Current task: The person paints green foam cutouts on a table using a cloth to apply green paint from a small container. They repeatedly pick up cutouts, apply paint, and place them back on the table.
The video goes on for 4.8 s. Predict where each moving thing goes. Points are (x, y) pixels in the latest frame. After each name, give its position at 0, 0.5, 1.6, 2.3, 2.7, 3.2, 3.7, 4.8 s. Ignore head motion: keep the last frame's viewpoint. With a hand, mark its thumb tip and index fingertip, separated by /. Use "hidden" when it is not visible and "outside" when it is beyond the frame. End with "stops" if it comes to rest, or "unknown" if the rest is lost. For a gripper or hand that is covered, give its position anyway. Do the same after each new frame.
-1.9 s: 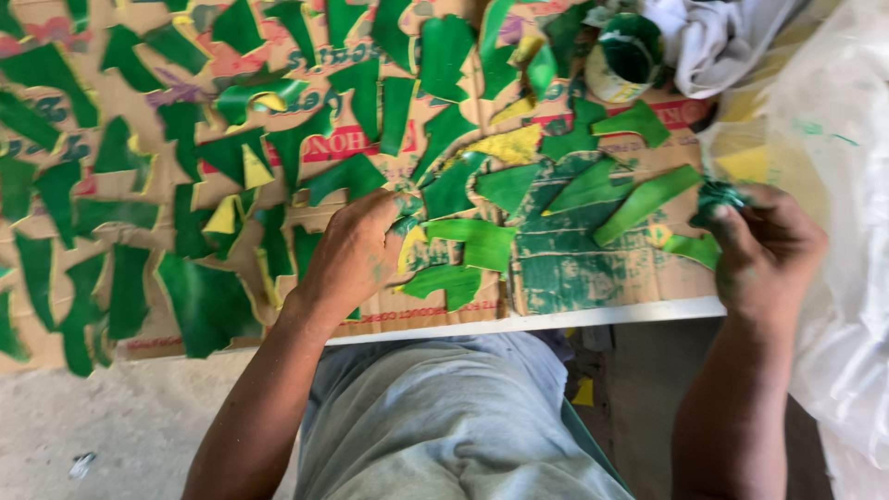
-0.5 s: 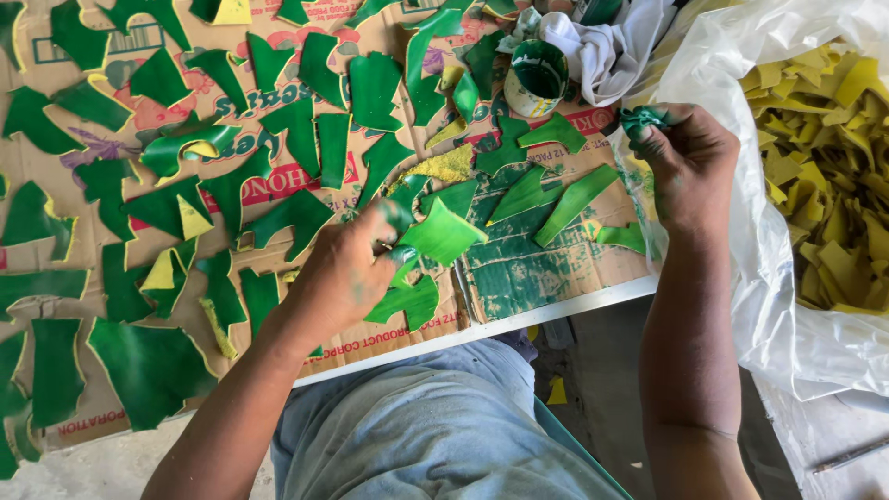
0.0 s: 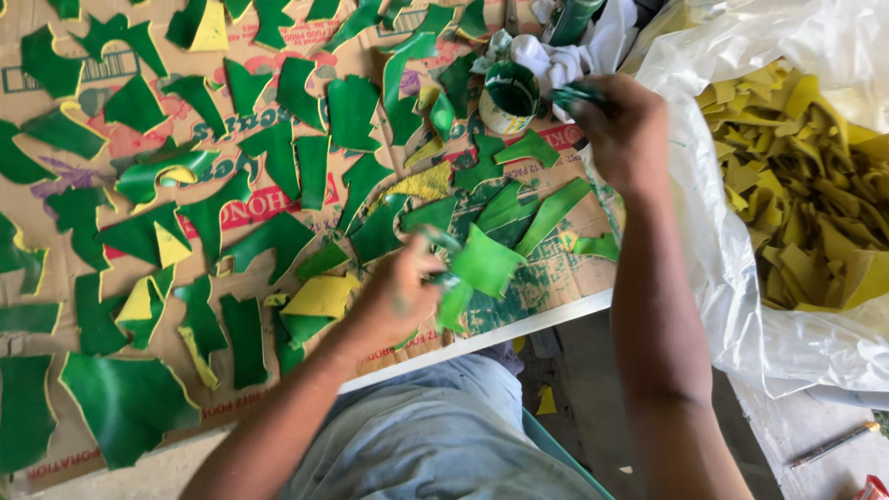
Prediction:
paint-soaked green cloth: (575, 97) (489, 101) (442, 303) (445, 302) (483, 281) (493, 298) (442, 316) (509, 268)
green foam cutout with a narrow tail: (483, 262) (486, 279) (481, 271) (484, 274) (466, 293) (474, 290) (483, 279) (480, 290)
left hand: (446, 277)/(447, 243) (443, 330)/(447, 316) (423, 314)/(426, 297) (427, 315)/(428, 267) (430, 317)/(429, 272) stops
right hand: (574, 108)/(578, 92) (500, 100)/(498, 99) (460, 308)/(458, 295) (459, 311)/(457, 298) (492, 284)/(491, 272) (510, 298)/(506, 287) (452, 327)/(450, 312) (503, 276)/(504, 269)

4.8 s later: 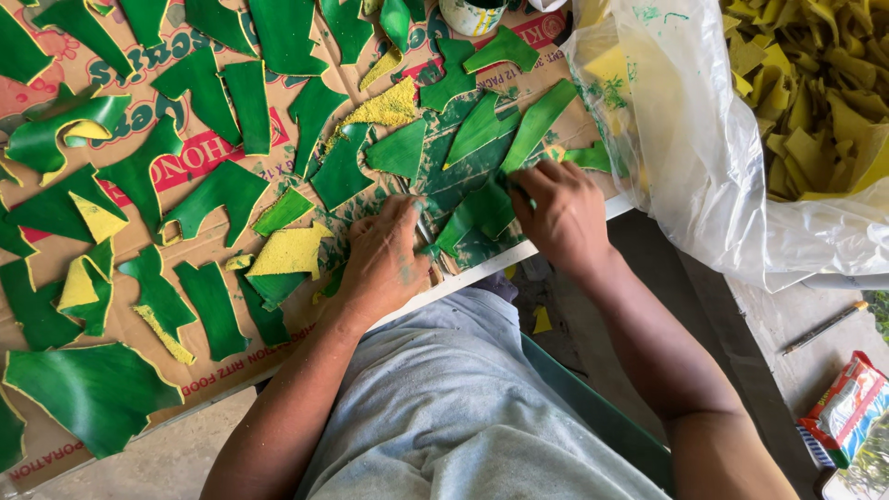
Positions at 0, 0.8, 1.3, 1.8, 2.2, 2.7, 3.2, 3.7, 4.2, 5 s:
paint-soaked green cloth: (511, 185) (443, 243) (554, 140) (566, 159) (559, 156) (569, 165) (541, 161) (536, 163) (533, 174) (540, 194)
green foam cutout with a narrow tail: (481, 212) (484, 197) (480, 206) (476, 212) (427, 190) (265, 179) (67, 246) (108, 214) (168, 174) (259, 52)
left hand: (423, 252)/(420, 200) (420, 251)/(417, 197) (418, 258)/(414, 204) (452, 255)/(433, 235) (404, 260)/(374, 215) (240, 248)/(187, 237) (75, 317)/(7, 324) (95, 293)/(38, 290) (146, 247)/(81, 230) (244, 94)/(211, 81)
right hand: (504, 195)/(506, 186) (456, 254)/(456, 238) (549, 149)/(561, 141) (569, 167)/(573, 158) (563, 161)/(569, 153) (578, 170)/(581, 161) (546, 165)/(551, 159) (543, 170)/(549, 160) (541, 179)/(543, 166) (546, 199)/(547, 185)

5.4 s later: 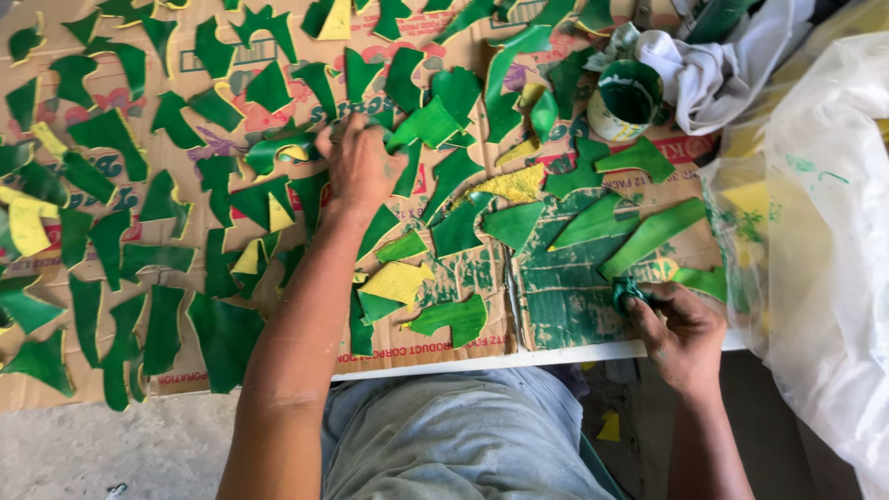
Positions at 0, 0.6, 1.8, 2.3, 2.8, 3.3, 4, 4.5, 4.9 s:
paint-soaked green cloth: (628, 293) (618, 297) (591, 290) (584, 288) (604, 281) (641, 275) (659, 102) (614, 100) (601, 241)
broad green foam cutout with yellow back: (393, 286) (393, 286) (395, 272) (381, 249) (498, 275) (544, 281) stops
left hand: (401, 154)/(384, 143) (502, 236)/(505, 185) (376, 282)/(390, 245) (362, 259)/(370, 229) (477, 297)/(489, 252) (521, 300)/(543, 247) (518, 282)/(555, 257) (513, 288)/(541, 256) (504, 284)/(541, 259)
right hand: (632, 300)/(638, 291) (624, 310)/(629, 298) (596, 297)/(598, 286) (589, 295)/(594, 287) (606, 290)/(613, 287) (640, 280)/(647, 268) (657, 105)/(661, 92) (634, 84)/(629, 86) (614, 248)/(619, 236)

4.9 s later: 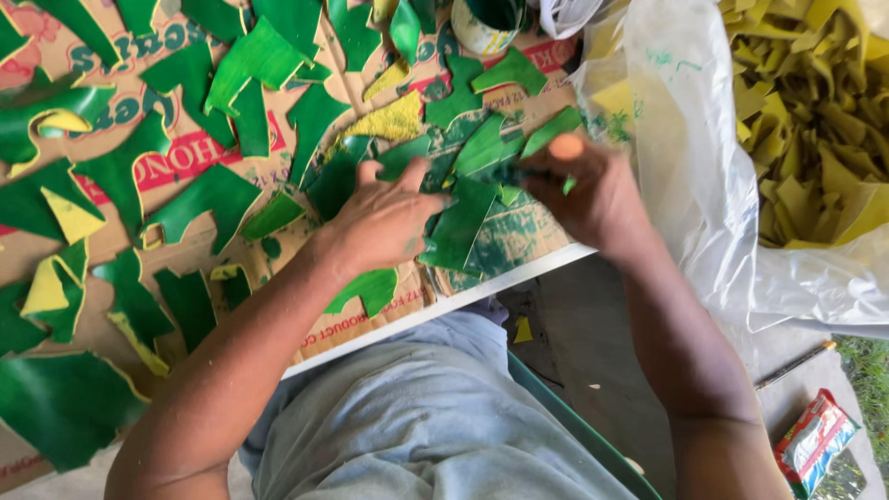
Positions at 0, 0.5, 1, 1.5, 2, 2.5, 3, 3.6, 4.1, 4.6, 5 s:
paint-soaked green cloth: (511, 174) (470, 241) (497, 155) (458, 218) (431, 240) (451, 281) (422, 260) (491, 165) (461, 245) (572, 162) (574, 172)
broad green foam cutout with yellow back: (463, 222) (457, 221) (462, 220) (446, 236) (451, 227) (452, 227) (458, 212) (451, 233) (450, 230) (458, 251) (477, 254)
left hand: (416, 241)/(449, 204) (413, 240)/(444, 202) (420, 248)/(442, 215) (416, 249)/(437, 188) (397, 231)/(425, 227) (390, 247)/(434, 216) (393, 245)/(436, 210) (392, 248)/(418, 229) (393, 248)/(422, 224) (396, 259)/(426, 240) (459, 278)/(454, 284)
right hand: (525, 178)/(528, 165) (476, 235)/(475, 221) (498, 162)/(496, 145) (463, 224)/(459, 208) (445, 257)/(435, 244) (470, 289)/(454, 279) (437, 276)/(430, 260) (491, 174)/(491, 161) (463, 246)/(460, 234) (570, 170)/(575, 156) (572, 178)/(576, 164)

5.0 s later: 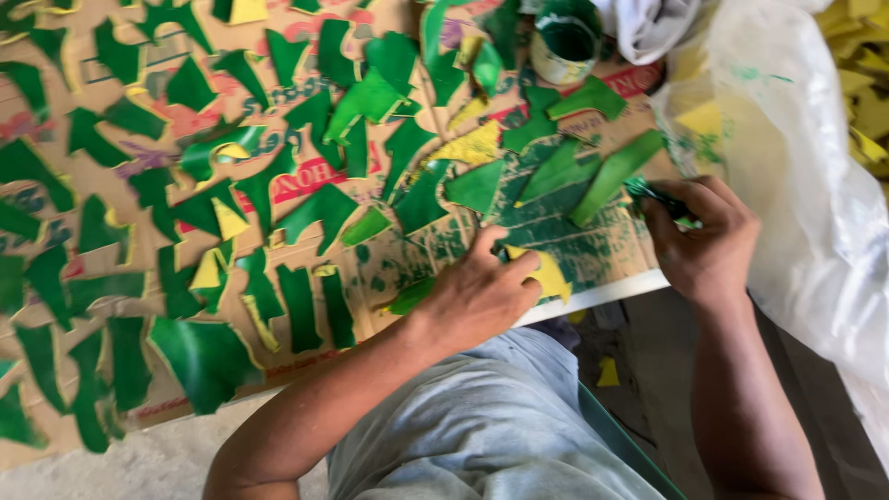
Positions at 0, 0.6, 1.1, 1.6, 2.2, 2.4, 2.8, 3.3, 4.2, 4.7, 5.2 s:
paint-soaked green cloth: (650, 196) (685, 179) (636, 193) (618, 204) (604, 202) (602, 205) (586, 218) (620, 225) (539, 234) (536, 224) (540, 291)
broad green foam cutout with yellow back: (540, 272) (463, 255) (232, 141) (257, 141) (265, 147) (269, 158) stops
small green foam cutout: (365, 226) (365, 226) (365, 226) (365, 226) (365, 226) (365, 226) (414, 246) (495, 280) (532, 249) (530, 249) (521, 272)
left hand: (521, 294)/(516, 299) (458, 261)/(453, 246) (228, 152)/(216, 140) (250, 152)/(245, 136) (254, 175)/(252, 163) (314, 249)/(317, 228) (366, 226)/(376, 212) (477, 264)/(486, 251) (509, 263)/(525, 197) (509, 265)/(517, 201) (510, 241)/(521, 230)
right hand: (648, 202)/(653, 188) (684, 196)/(695, 187) (641, 206)/(652, 198) (619, 214)/(626, 203) (607, 212)/(613, 203) (600, 211)/(606, 202) (590, 224)/(593, 212) (633, 223)/(625, 215) (548, 242)/(535, 227) (540, 235)/(537, 220) (537, 301)/(533, 284)

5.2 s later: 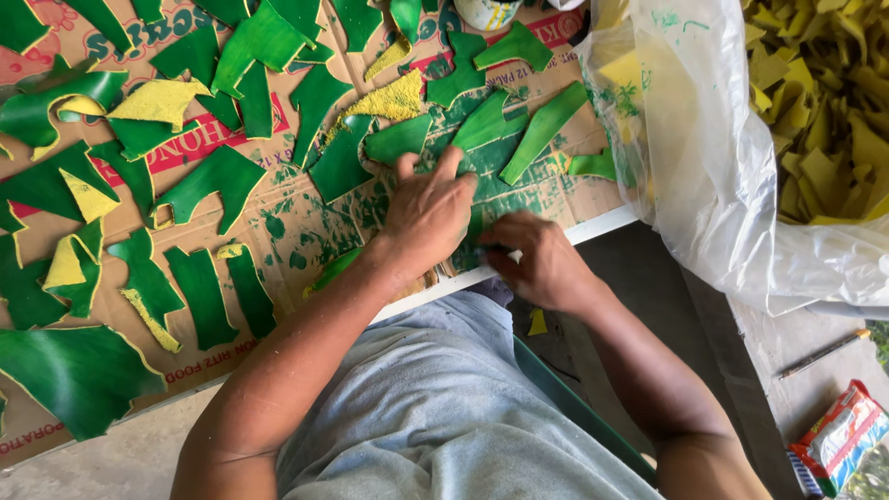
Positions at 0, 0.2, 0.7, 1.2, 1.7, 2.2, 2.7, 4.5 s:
paint-soaked green cloth: (489, 251) (521, 240) (500, 238) (498, 169) (460, 217) (474, 250) (535, 159) outside
small green foam cutout: (469, 233) (469, 228) (469, 228) (466, 215) (456, 233) (464, 217) (464, 217) (460, 208)
left hand: (454, 204)/(465, 191) (449, 232)/(461, 176) (424, 248)/(429, 181) (430, 232)/(446, 167) (427, 228)/(445, 199) (428, 232)/(446, 179) (431, 244)/(437, 182) (426, 239)/(427, 183)
right hand: (487, 262)/(482, 245) (513, 254)/(514, 239) (505, 242)/(505, 229) (495, 175)/(494, 158) (469, 228)/(467, 216) (488, 262)/(483, 245) (531, 166)/(536, 150) outside

